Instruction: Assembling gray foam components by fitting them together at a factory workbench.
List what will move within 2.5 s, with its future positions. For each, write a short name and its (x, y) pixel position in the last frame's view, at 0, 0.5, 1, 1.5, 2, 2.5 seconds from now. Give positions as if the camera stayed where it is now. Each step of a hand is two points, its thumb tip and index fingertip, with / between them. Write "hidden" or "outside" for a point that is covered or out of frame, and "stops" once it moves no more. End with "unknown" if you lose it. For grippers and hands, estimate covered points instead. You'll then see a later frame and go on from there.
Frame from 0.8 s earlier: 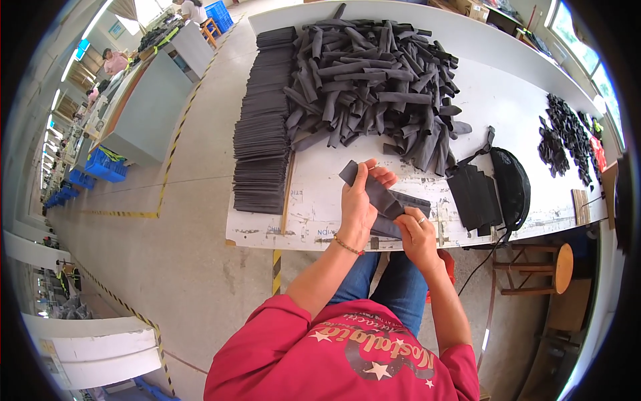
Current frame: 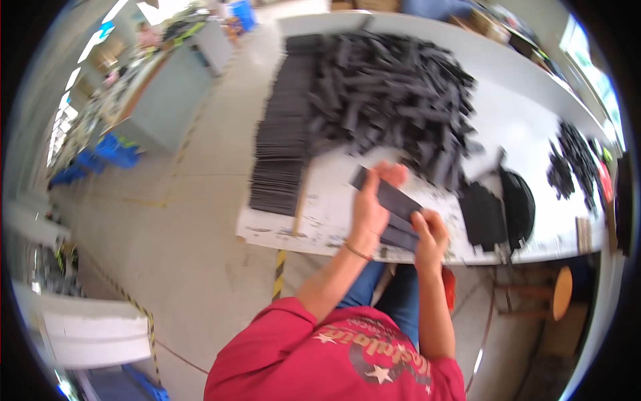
flat gray foam strip: (389, 196) (397, 201) (403, 196) (406, 207) (419, 241) (415, 243)
left hand: (371, 169)/(388, 164) (376, 168)/(392, 166) (394, 192)/(394, 191) (396, 196)/(396, 197) (413, 218)/(411, 218) (410, 214)/(413, 219)
right hand: (419, 216)/(420, 221) (426, 216)/(424, 216) (424, 227)/(431, 213) (425, 230)/(420, 231) (430, 221)/(425, 222) (428, 225)/(426, 224)

